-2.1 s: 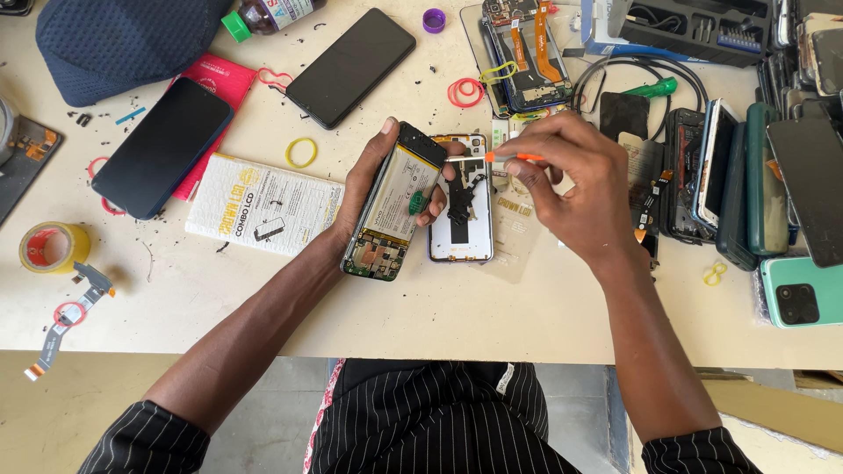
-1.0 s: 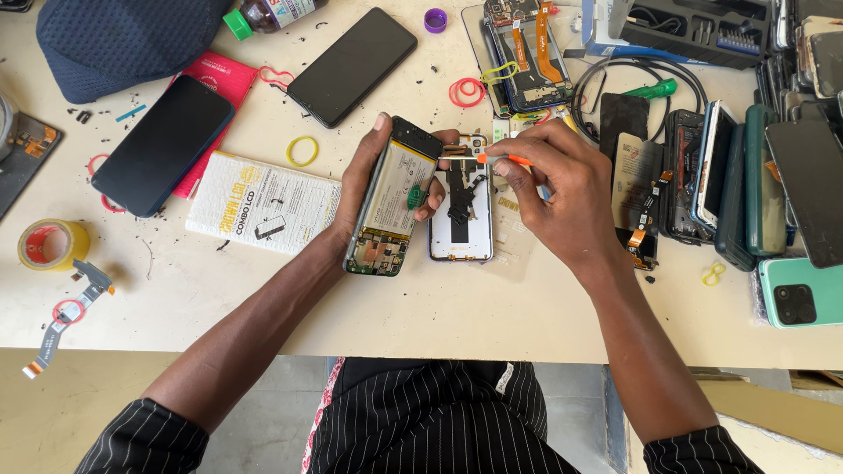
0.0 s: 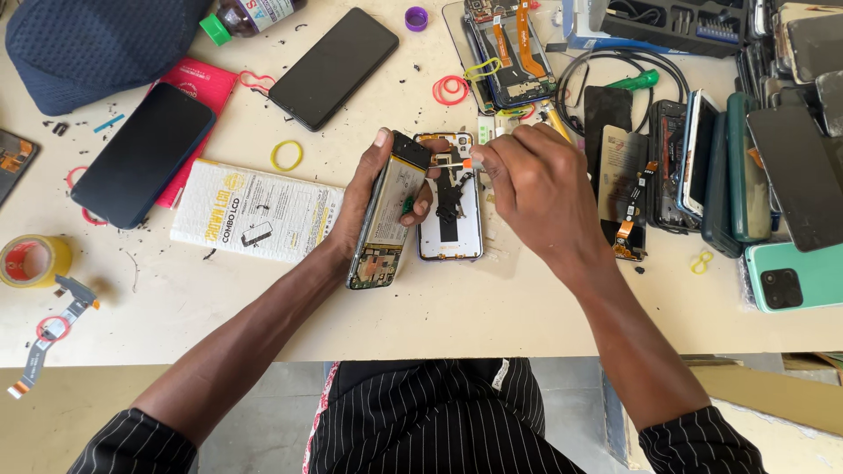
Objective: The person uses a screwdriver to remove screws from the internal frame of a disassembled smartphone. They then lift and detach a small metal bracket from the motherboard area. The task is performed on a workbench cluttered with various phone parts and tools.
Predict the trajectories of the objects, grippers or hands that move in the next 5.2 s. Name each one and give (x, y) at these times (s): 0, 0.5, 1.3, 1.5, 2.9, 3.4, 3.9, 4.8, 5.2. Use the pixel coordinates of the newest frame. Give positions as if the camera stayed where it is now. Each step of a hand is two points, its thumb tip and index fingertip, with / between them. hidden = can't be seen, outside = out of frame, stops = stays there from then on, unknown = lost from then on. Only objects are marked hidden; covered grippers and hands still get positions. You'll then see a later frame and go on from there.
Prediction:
left hand: (374, 129)/(445, 150) (368, 129)/(441, 148) (368, 126)/(439, 147) (361, 124)/(437, 149) stops
right hand: (482, 154)/(485, 152) (475, 171)/(479, 149) (485, 164)/(478, 149) (486, 166)/(475, 157) (480, 164)/(478, 131) (478, 161)/(480, 134) (471, 168)/(474, 146) (483, 155)/(470, 140) (487, 171)/(461, 149)

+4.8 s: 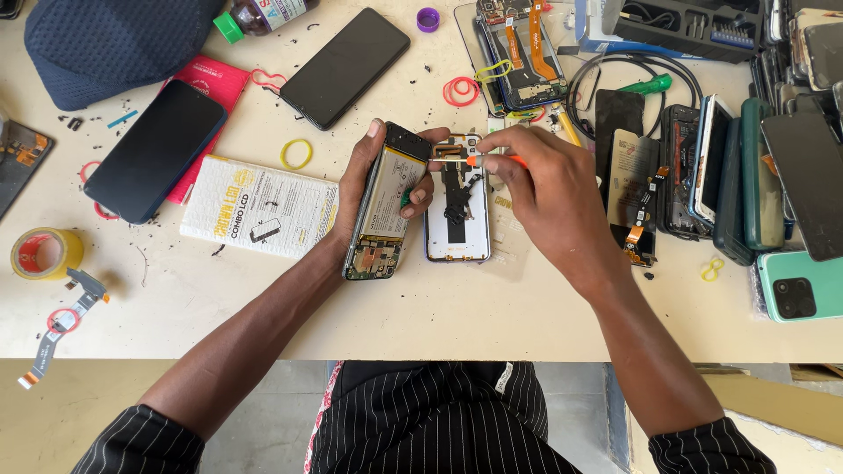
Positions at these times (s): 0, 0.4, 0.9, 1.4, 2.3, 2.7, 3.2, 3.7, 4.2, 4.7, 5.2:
orange-handled screwdriver: (487, 161) (486, 161) (506, 144) (486, 173) (486, 171) (496, 165) (487, 141) (485, 147) stops
left hand: (370, 121)/(444, 138) (369, 119)/(445, 137) (368, 120)/(452, 141) (379, 121)/(462, 148) (357, 118)/(440, 136) (348, 117)/(433, 127) (365, 120)/(432, 139) (375, 124)/(434, 146) (383, 128)/(441, 150) (385, 127)/(436, 153) (393, 128)/(432, 150)
right hand: (493, 153)/(480, 138) (497, 169)/(471, 147) (500, 148)/(506, 137) (460, 177)/(456, 158) (471, 187)/(479, 171) (469, 179)/(471, 167) (489, 150)/(484, 131) (491, 157)/(480, 136) (488, 152)/(489, 138) (481, 161)/(480, 140) (491, 144)/(501, 114)

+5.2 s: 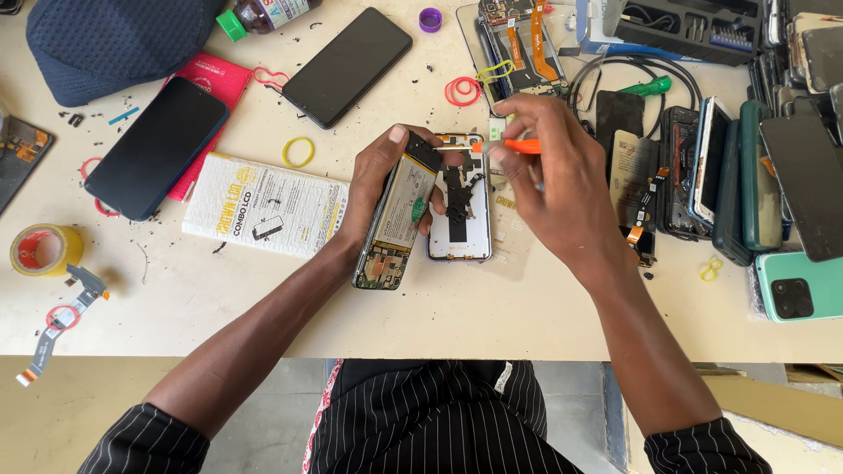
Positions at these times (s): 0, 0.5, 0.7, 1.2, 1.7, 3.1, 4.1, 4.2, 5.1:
orange-handled screwdriver: (493, 147) (496, 152) (492, 146) (494, 149) (494, 150) (527, 133) (499, 141) (496, 143) (491, 149)
left hand: (397, 126)/(435, 149) (396, 128)/(436, 152) (388, 124)/(432, 148) (389, 123)/(433, 148) (388, 123)/(433, 150) (395, 120)/(456, 154) (387, 118)/(445, 140) (389, 121)/(447, 144) (401, 126)/(435, 149)
right hand: (496, 143)/(506, 114) (502, 142)/(502, 117) (496, 157)/(495, 121) (499, 151)/(500, 124) (496, 157)/(495, 129) (530, 141)/(522, 119) (503, 148)/(497, 135) (502, 150)/(494, 138) (497, 151)/(490, 138)

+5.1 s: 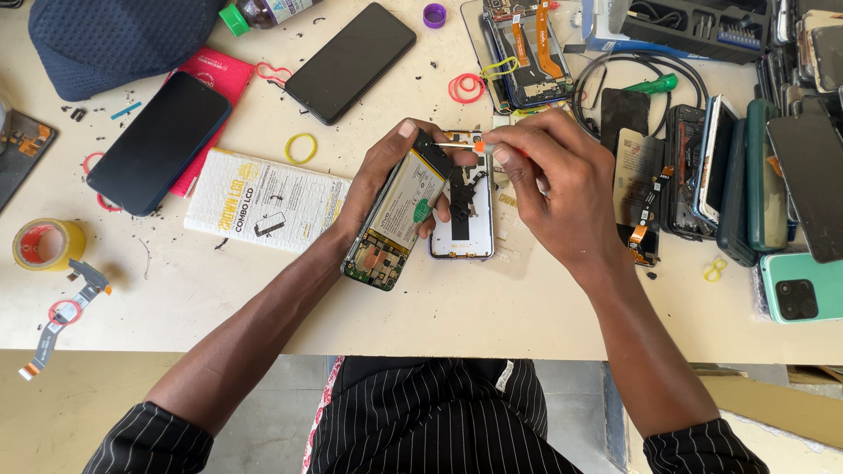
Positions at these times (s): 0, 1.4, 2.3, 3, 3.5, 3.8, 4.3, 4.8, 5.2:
orange-handled screwdriver: (494, 147) (498, 147) (499, 144) (501, 148) (513, 145) (516, 148) (531, 138) (507, 143) (487, 154)
left hand: (403, 124)/(438, 148) (411, 120)/(440, 154) (412, 122)/(438, 153) (412, 122)/(440, 151) (413, 123)/(444, 151) (415, 125)/(457, 135) (420, 128)/(464, 150) (399, 118)/(454, 141) (402, 119)/(456, 153)
right hand: (500, 149)/(493, 136) (500, 147)/(499, 122) (504, 149)/(495, 119) (490, 161)/(499, 129) (513, 158)/(503, 136) (513, 160)/(505, 137) (531, 152)/(524, 130) (505, 149)/(507, 133) (487, 163)/(484, 147)

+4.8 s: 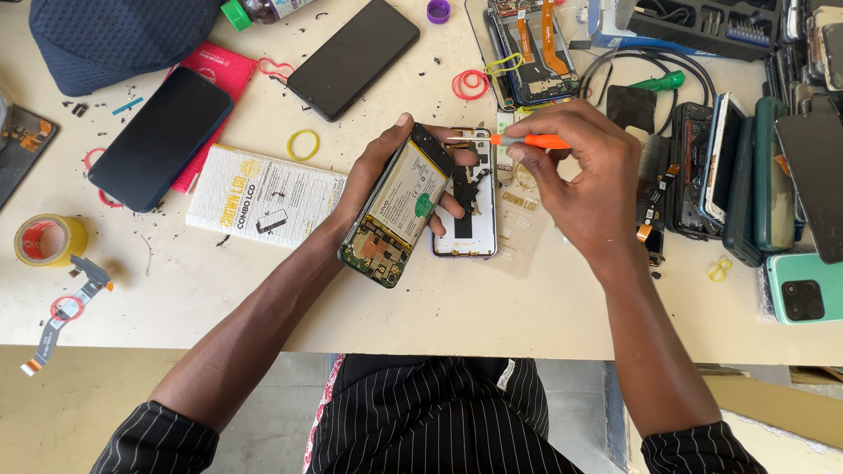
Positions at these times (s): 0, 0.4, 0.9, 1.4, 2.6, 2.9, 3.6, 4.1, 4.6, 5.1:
orange-handled screwdriver: (511, 140) (491, 151) (489, 153) (486, 156) (496, 151) (488, 154) stops
left hand: (402, 115)/(457, 138) (405, 115)/(459, 150) (410, 120)/(456, 151) (415, 122)/(457, 145) (406, 113)/(455, 138) (410, 122)/(456, 143) (406, 119)/(454, 142) (400, 117)/(446, 152) stops
right hand: (509, 146)/(511, 130) (491, 160)/(488, 144) (491, 156)/(488, 144) (487, 159)/(483, 144) (481, 159)/(460, 147) (500, 144)/(488, 131) (501, 145)/(484, 110) (494, 163)/(479, 129) (490, 157)/(486, 124) (477, 149)/(475, 128)

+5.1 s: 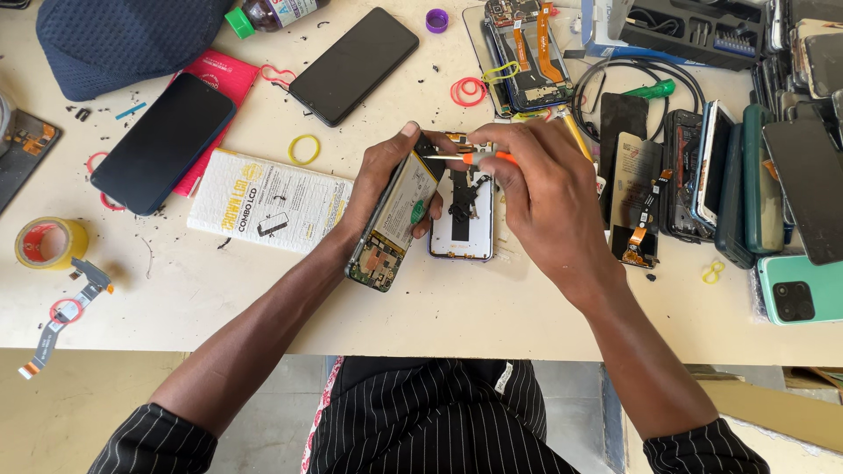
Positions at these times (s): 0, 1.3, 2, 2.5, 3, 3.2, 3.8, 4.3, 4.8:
orange-handled screwdriver: (483, 158) (490, 160) (496, 156) (525, 147) (533, 145) (535, 142) (498, 150) (490, 153) (493, 159)
left hand: (407, 124)/(447, 154) (410, 123)/(449, 156) (410, 121)/(452, 157) (419, 128)/(465, 140) (422, 129)/(466, 157) (422, 130)/(466, 157) (409, 124)/(466, 145) stops
right hand: (479, 152)/(477, 131) (505, 155)/(483, 132) (508, 166)/(488, 146) (526, 163)/(511, 135) (535, 160)/(521, 132) (536, 157)/(524, 129) (500, 156)/(491, 142) (494, 152)/(486, 138) (493, 147)/(498, 144)

